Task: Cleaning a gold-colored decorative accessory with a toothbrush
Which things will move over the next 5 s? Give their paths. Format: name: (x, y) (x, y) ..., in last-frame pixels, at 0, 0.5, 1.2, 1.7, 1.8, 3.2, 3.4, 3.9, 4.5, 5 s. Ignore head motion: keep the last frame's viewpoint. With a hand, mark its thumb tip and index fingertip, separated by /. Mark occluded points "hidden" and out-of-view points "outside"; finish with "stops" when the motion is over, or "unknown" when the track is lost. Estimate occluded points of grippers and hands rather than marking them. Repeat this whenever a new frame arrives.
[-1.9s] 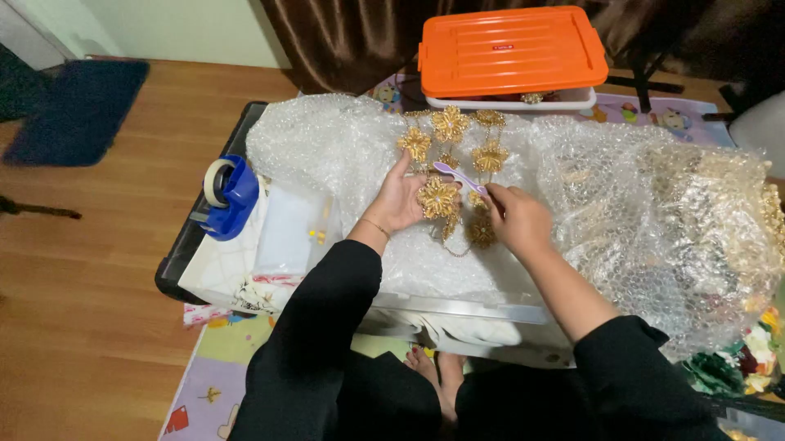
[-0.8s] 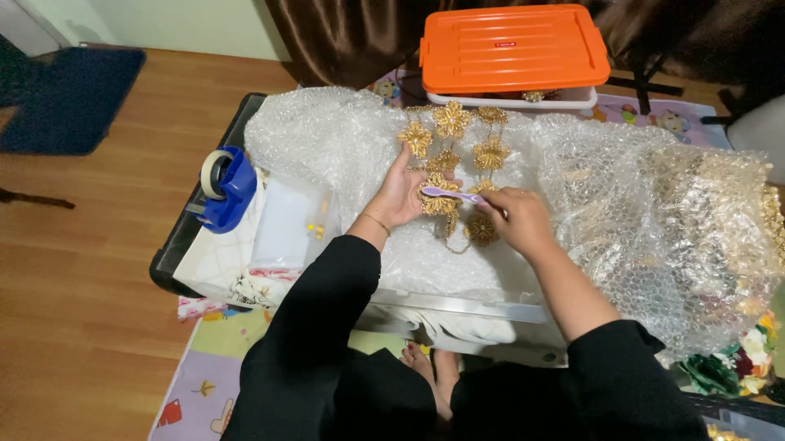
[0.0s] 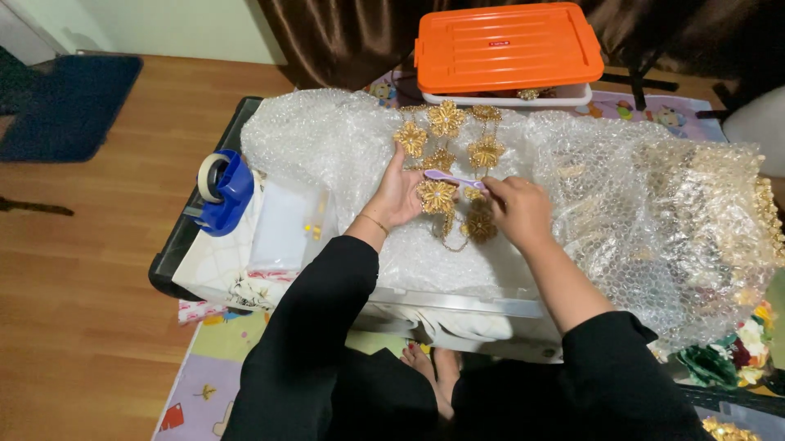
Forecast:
purple and white toothbrush: (466, 183) (470, 184) (469, 188) (462, 197) (464, 200) (463, 190) (460, 186) (470, 181) (462, 191) (466, 193)
left hand: (396, 137)/(444, 169) (399, 134)/(438, 170) (399, 121)/(432, 163) (393, 120)/(432, 159) (393, 128)/(431, 163) (395, 139)/(441, 169) (398, 136)/(443, 167) (401, 129)/(436, 164) (399, 138)/(444, 170) (391, 134)/(423, 160)
right hand: (488, 195)/(485, 184) (488, 194)/(485, 185) (490, 195)/(487, 187) (479, 203)/(476, 195) (482, 204)/(479, 195) (483, 199)/(479, 189) (480, 198)/(477, 188) (487, 196)/(485, 185) (478, 203)/(475, 195) (482, 205)/(479, 200)

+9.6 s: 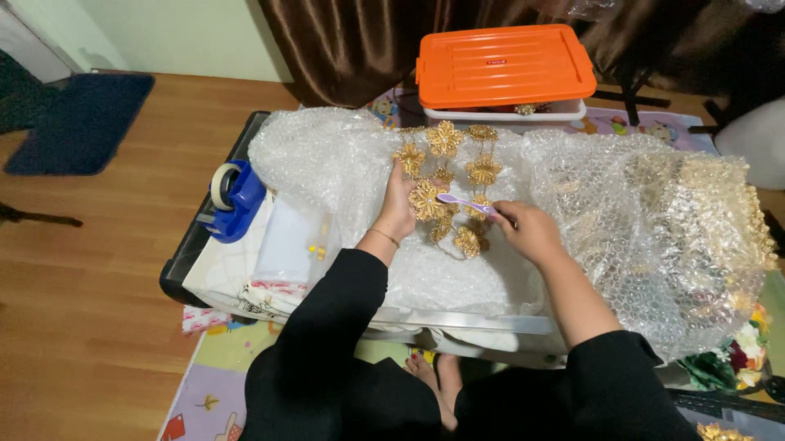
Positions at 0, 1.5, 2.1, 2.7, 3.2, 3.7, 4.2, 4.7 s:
purple and white toothbrush: (477, 206) (465, 208) (466, 205) (459, 206) (459, 212) (460, 216) (467, 211) (477, 212)
left hand: (392, 146)/(420, 169) (388, 146)/(395, 161) (403, 155)/(433, 178) (397, 156)/(449, 188) (391, 157)/(434, 182) (393, 159)/(431, 179) (386, 152)/(408, 172) (386, 149)/(413, 175)
right hand: (496, 218)/(492, 209) (477, 226)/(482, 226) (482, 221)/(483, 218) (478, 220)/(478, 210) (473, 221)/(488, 228) (469, 226)/(488, 231) (477, 221)/(497, 228) (488, 221)/(507, 227)

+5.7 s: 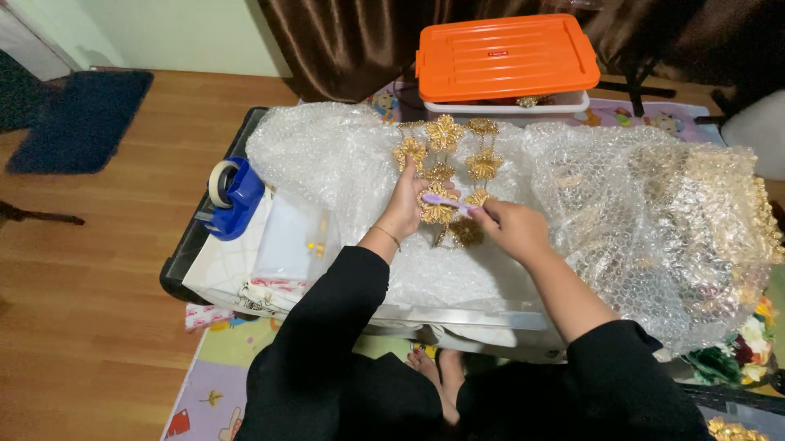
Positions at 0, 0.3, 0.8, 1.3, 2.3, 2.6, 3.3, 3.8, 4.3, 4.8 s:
purple and white toothbrush: (460, 206) (470, 195) (480, 187) (487, 180) (514, 177) (503, 181) (490, 190) (481, 198) (473, 213) (473, 217)
gold floral chain accessory: (446, 181) (446, 182) (447, 181) (452, 181) (464, 180) (462, 181) (456, 182) stops
left hand: (405, 153)/(423, 175) (404, 150)/(421, 174) (437, 177)/(437, 176) (456, 187)/(441, 175) (477, 182)/(469, 192) (476, 161)/(494, 180) (426, 159)/(462, 172) (422, 157)/(471, 175) (413, 156)/(471, 178) (402, 158)/(462, 170)
right hand: (475, 214)/(493, 224) (483, 205)/(500, 218) (492, 199)/(504, 214) (479, 204)/(493, 216) (487, 207)/(490, 197) (479, 210)/(482, 204) (507, 199)/(525, 211) (495, 205)/(514, 217) (485, 217)/(504, 225) (486, 219)/(506, 227)

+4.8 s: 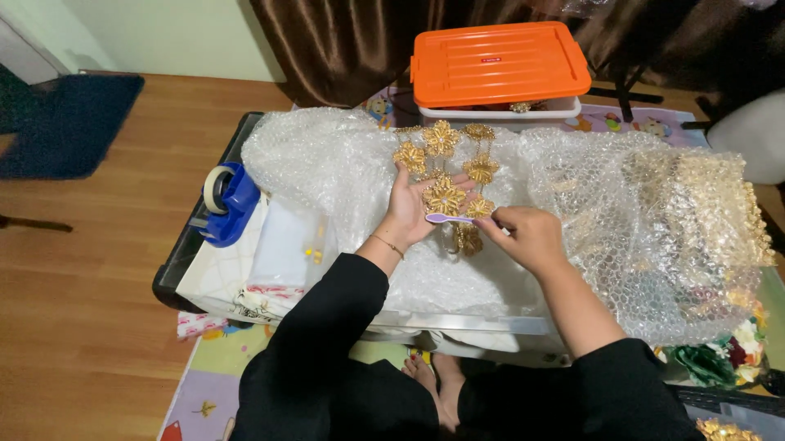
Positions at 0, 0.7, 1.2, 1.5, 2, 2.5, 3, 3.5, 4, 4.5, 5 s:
purple and white toothbrush: (467, 219) (481, 210) (489, 204) (480, 203) (557, 125) (521, 204) (596, 184) (535, 160) (470, 215) (470, 210) (469, 205)
left hand: (396, 161)/(457, 172) (393, 152)/(444, 162) (389, 149)/(437, 162) (389, 154)/(438, 163) (392, 157)/(452, 157) (390, 163)/(441, 162) (393, 163)/(443, 164) (391, 162)/(444, 164) (392, 158)/(441, 167) (399, 156)/(443, 173) (406, 155)/(449, 182)
right hand: (481, 221)/(501, 228) (492, 211)/(513, 223) (501, 204)/(521, 220) (495, 199)/(515, 215) (582, 126)/(583, 146) (531, 209)/(522, 229) (597, 188)/(585, 216) (544, 155)/(538, 191) (485, 206)/(508, 221) stops

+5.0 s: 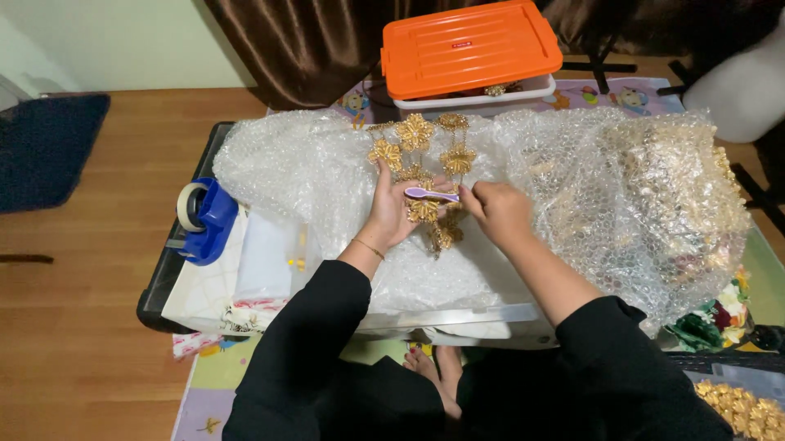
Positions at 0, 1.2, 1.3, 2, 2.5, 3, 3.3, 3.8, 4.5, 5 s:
left hand: (376, 152)/(424, 175) (371, 156)/(422, 171) (373, 155)/(422, 172) (374, 154)/(424, 170) (354, 143)/(410, 162) (356, 153)/(418, 167) (359, 146)/(413, 167) (341, 149)/(398, 158) (344, 161)/(396, 162) (349, 159)/(400, 163)
right hand: (461, 190)/(482, 204) (469, 189)/(489, 208) (464, 192)/(486, 209) (463, 193)/(487, 211) (459, 202)/(462, 193) (460, 197)/(464, 194) (456, 205)/(461, 202) (453, 212)/(461, 210) (467, 212)/(473, 202) (468, 202)/(473, 195)

